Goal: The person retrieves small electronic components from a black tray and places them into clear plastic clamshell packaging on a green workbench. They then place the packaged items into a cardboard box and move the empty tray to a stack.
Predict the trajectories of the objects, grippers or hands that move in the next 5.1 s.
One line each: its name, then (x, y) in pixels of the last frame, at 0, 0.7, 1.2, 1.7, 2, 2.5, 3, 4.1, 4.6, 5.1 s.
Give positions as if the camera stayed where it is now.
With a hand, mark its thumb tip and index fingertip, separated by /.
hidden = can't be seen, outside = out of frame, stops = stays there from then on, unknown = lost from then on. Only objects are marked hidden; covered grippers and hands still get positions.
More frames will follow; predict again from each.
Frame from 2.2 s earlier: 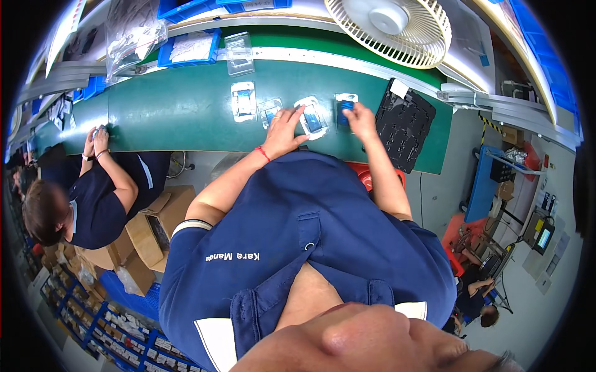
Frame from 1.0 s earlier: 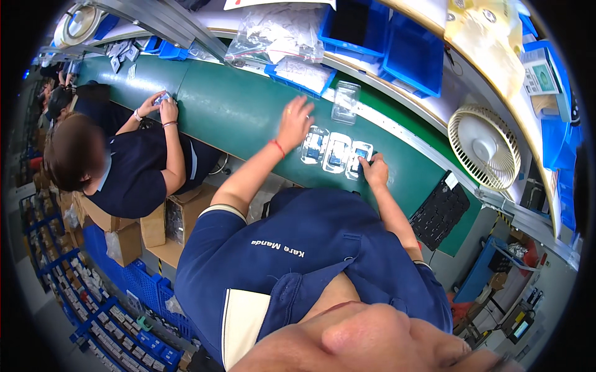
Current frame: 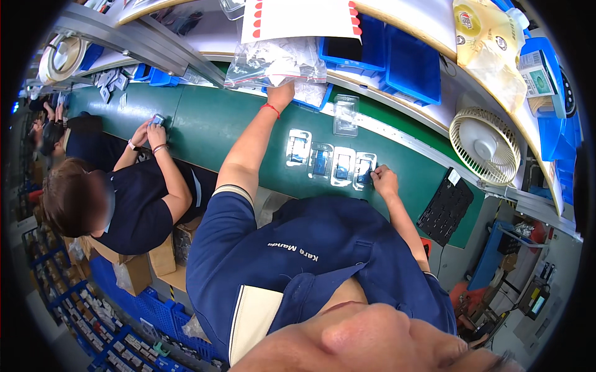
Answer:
clear plastic clamshell: (298, 148) (298, 148) (298, 148) (298, 148) (298, 148) (298, 148) (298, 148) (196, 121) stops
clear plastic clamshell: (320, 161) (320, 161) (320, 161) (320, 161) (320, 161) (320, 161) (320, 161) (214, 127) (215, 132) (215, 132)
clear plastic clamshell: (343, 166) (343, 166) (343, 166) (343, 166) (343, 166) (343, 166) (343, 166) (234, 125) stops
clear plastic clamshell: (364, 171) (364, 171) (364, 171) (364, 171) (364, 171) (364, 171) (364, 171) (250, 132) (257, 132) (257, 132)
blue circuit board: (364, 171) (364, 171) hidden hidden hidden hidden hidden (250, 132) stops
black plastic tray with white label: (445, 207) (445, 207) (445, 207) (445, 207) (445, 207) (445, 207) (445, 207) (445, 207) (453, 219) (409, 270)
white triangular piece: hidden hidden hidden hidden (321, 111) (325, 144) hidden hidden hidden hidden
left hand: (293, 81)/(292, 82) (297, 153)/(297, 156) (308, 96)/(304, 91) (305, 88)/(305, 88) (316, 108)/(318, 106) (321, 144)/(321, 146) (356, 176)/(363, 170) (236, 125)/(218, 108) (320, 137)/(315, 113) (338, 132)/(331, 112)
right hand: (374, 174)/(378, 172) (324, 152)/(326, 152) (339, 165)/(341, 161) (352, 169)/(353, 166) (344, 151)/(344, 149) (351, 166)/(352, 166) (379, 179)/(382, 178) (410, 172)/(420, 171) (435, 220)/(445, 219) (400, 260)/(406, 266)

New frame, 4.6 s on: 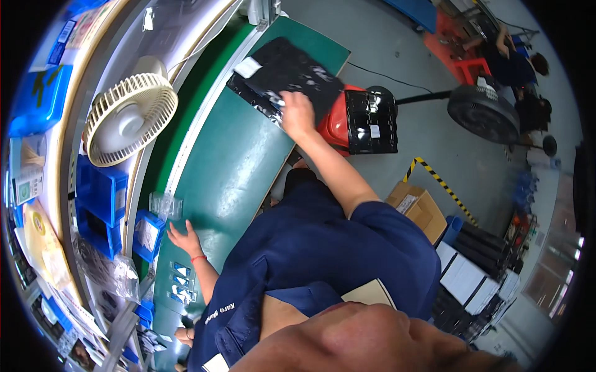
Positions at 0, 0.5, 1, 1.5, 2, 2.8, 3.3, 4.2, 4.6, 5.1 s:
black plastic tray with white label: (291, 78) (372, 120) (355, 114) stops
clear plastic clamshell: (166, 206) (167, 201) (183, 209) (168, 242) (149, 289) (149, 289) (149, 289) (149, 289) (159, 277) (174, 264)
clear plastic clamshell: hidden hidden hidden hidden hidden (202, 211) (206, 209) (212, 205) (211, 192) (211, 192)
clear plastic clamshell: hidden hidden hidden hidden hidden (202, 210) (206, 208) (216, 186) (220, 173) (220, 173)
clear plastic clamshell: hidden hidden hidden hidden (212, 184) (227, 144) stops
clear plastic clamshell: hidden hidden hidden hidden (225, 164) (248, 128) stops
left hand: (188, 221)/(169, 223) (186, 202)/(170, 206) (210, 198)/(201, 204) (209, 213)/(204, 211) (207, 191)/(210, 190) (200, 217)/(201, 215) (201, 216)/(202, 216) (204, 206)/(206, 204) (203, 230)/(204, 226) (202, 234)/(203, 231)
right hand: (284, 108)/(285, 93) (354, 130)/(366, 122) (266, 101)/(265, 87) (208, 203)/(191, 175) (219, 182)/(220, 154) (210, 217)/(194, 191) (207, 213)/(200, 193) (216, 190)/(210, 165) (204, 225)/(188, 212) (204, 227)/(184, 213)

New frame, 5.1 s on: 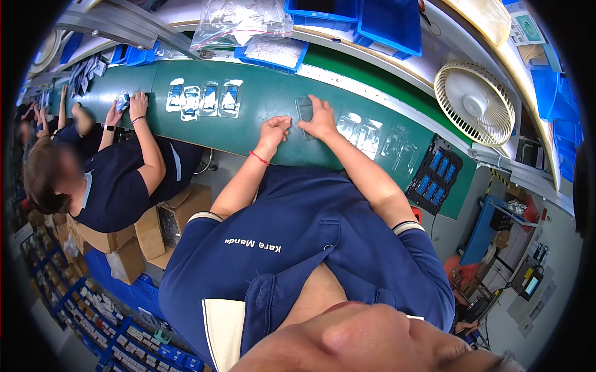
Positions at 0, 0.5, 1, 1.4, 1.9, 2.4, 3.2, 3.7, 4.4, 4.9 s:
clear plastic clamshell: hidden hidden (302, 128) (293, 135) (295, 118) stops
clear plastic clamshell: (305, 115) (309, 127) (307, 125) (305, 124) (325, 124) stops
bunch of blue circuit boards: hidden hidden hidden hidden hidden (436, 194) (424, 182) (416, 175) (445, 168) (435, 156)
left hand: (289, 120)/(291, 120) (297, 116)/(301, 116) (295, 127)/(296, 127) (287, 123)/(287, 125) (272, 114)/(273, 115) (269, 117)/(265, 110) (302, 112)/(302, 111) (306, 115)/(304, 116) (317, 125)/(314, 126) (316, 131)/(312, 131)
right hand: (301, 123)/(311, 96) (301, 125)/(307, 99) (297, 138)/(299, 107) (303, 135)/(302, 108) (323, 127)/(344, 105) (436, 191)/(440, 195) (421, 180)/(430, 184) (412, 173)/(423, 181) (438, 166)/(449, 173) (428, 156)/(439, 162)

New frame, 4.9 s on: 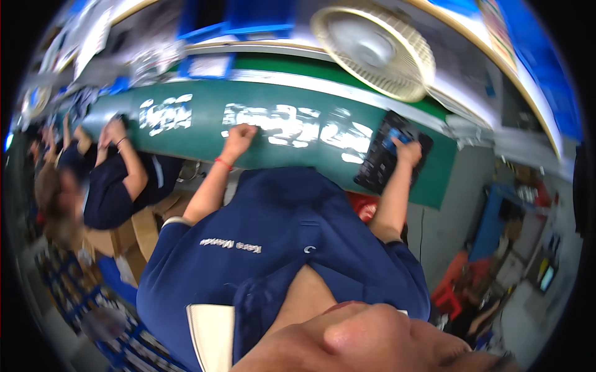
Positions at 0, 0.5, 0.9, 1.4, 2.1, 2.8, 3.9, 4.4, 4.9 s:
blue circuit board: hidden hidden hidden hidden hidden (279, 136) hidden hidden (258, 135)
blue circuit board: hidden hidden hidden hidden hidden hidden (286, 127) (246, 133) (246, 133)
blue circuit board: hidden hidden hidden hidden hidden hidden hidden (332, 133) (303, 131)
bunch of blue circuit boards: (403, 139) (388, 133) (392, 129) (281, 126) (212, 149) (233, 138) (251, 134) (264, 135) hidden
left hand: (255, 130)/(253, 131) (252, 132)/(253, 132) (265, 139)/(265, 138) (283, 142)/(292, 124) (217, 151)/(219, 141) (244, 144)/(246, 137) (257, 144)/(260, 132) (270, 143)/(275, 133) (292, 144)/(296, 141)
right hand: (392, 139)/(409, 145) (381, 131)/(396, 139) (383, 129)/(404, 134) (276, 124)/(282, 114) (244, 118)/(246, 106) (250, 138)/(253, 134) (289, 126)/(296, 116) (317, 130)/(321, 128) (319, 127)/(321, 129)

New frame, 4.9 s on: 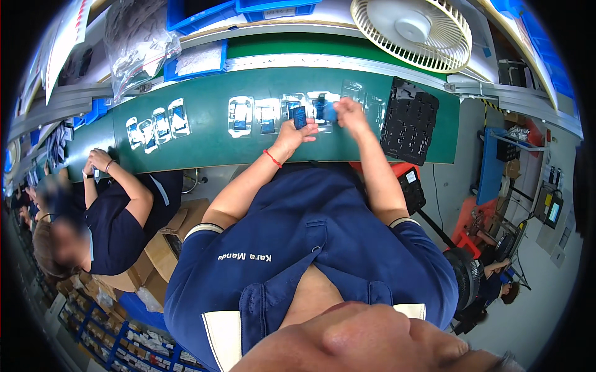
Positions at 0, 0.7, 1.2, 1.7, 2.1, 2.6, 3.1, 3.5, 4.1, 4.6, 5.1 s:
clear plastic clamshell: (374, 113) (374, 113) (356, 104) (334, 103) (330, 108) stops
blue circuit board: (331, 112) (324, 102) stops
blue circuit board: (299, 117) (364, 110) (356, 105) (335, 103) (330, 111) (329, 106) stops
bunch of white triangular pieces: hidden hidden hidden hidden (179, 64) (223, 95) (218, 137) (210, 149) (220, 143) (234, 140) (250, 133)
left hand: (312, 125)/(314, 122) (345, 131)/(339, 98) (328, 137)/(330, 115) (199, 60)/(197, 64) (189, 61)/(185, 59) (216, 96)/(218, 94) (216, 139)/(215, 133) (210, 152)/(207, 147) (220, 145)/(216, 139) (233, 141)/(231, 135) (250, 130)/(247, 126)
right hand: (334, 104)/(336, 105) (363, 108)/(367, 110) (355, 108)/(365, 105) (335, 104)/(345, 100) (326, 94)/(335, 89) (226, 83)/(227, 84) (227, 100)/(228, 100) (213, 131)/(215, 127) (236, 136)/(236, 130) (252, 118)/(249, 113) (256, 125)/(260, 124)

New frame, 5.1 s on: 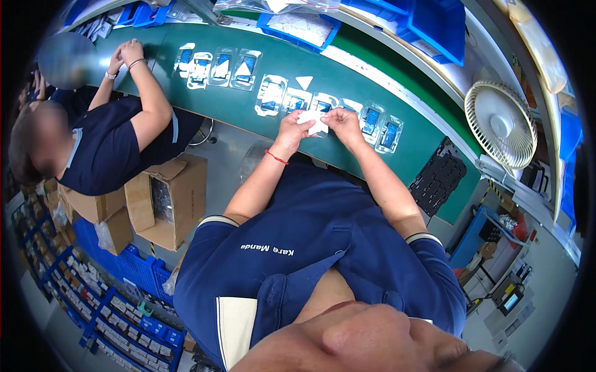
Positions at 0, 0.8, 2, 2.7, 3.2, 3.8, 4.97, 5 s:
clear plastic clamshell: (295, 105) (295, 105) (295, 105) (295, 105) (295, 105) (295, 105) (285, 104) (280, 106)
clear plastic clamshell: (323, 109) (323, 109) (323, 109) (323, 109) (323, 109) (323, 109) (309, 112) (304, 112)
clear plastic clamshell: (350, 113) (350, 113) (350, 113) (350, 113) (350, 113) (350, 113) (350, 113) (338, 114)
clear plastic clamshell: (371, 123) (371, 123) (371, 123) (371, 123) (371, 123) (371, 123) (360, 121) (356, 121)
clear plastic clamshell: (389, 134) (389, 134) (389, 134) (389, 134) (389, 134) (389, 134) (381, 130) (377, 131)
blue circuit board: (323, 108) (323, 108) (323, 108) (323, 108) (323, 108) (323, 108) (308, 113) (303, 113)
blue circuit board: (371, 122) (371, 122) (371, 122) (371, 122) (371, 122) (371, 122) (360, 119) (356, 119)
blue circuit board: (389, 135) (389, 135) (389, 135) (389, 135) (389, 135) (389, 135) (381, 130) (377, 131)
bunch of white triangular pieces: (312, 122) (333, 118) (282, 33) hidden hidden hidden hidden hidden
white triangular piece: (304, 82) (304, 82) (304, 82) (304, 84) (309, 61) (336, 77) hidden hidden
left hand: (315, 120)/(312, 114) (337, 125)/(335, 118) (293, 34)/(290, 31) (304, 80)/(304, 65) (308, 71)/(307, 60) (332, 83)/(339, 71) (303, 99)/(281, 77) (302, 110)/(280, 88)
right hand: (322, 118)/(325, 118) (365, 117)/(364, 117) (397, 136)/(399, 135) (358, 144)/(365, 134) (296, 137)/(293, 115) (377, 140)/(382, 132) (353, 159)/(355, 134) (349, 159)/(352, 134)

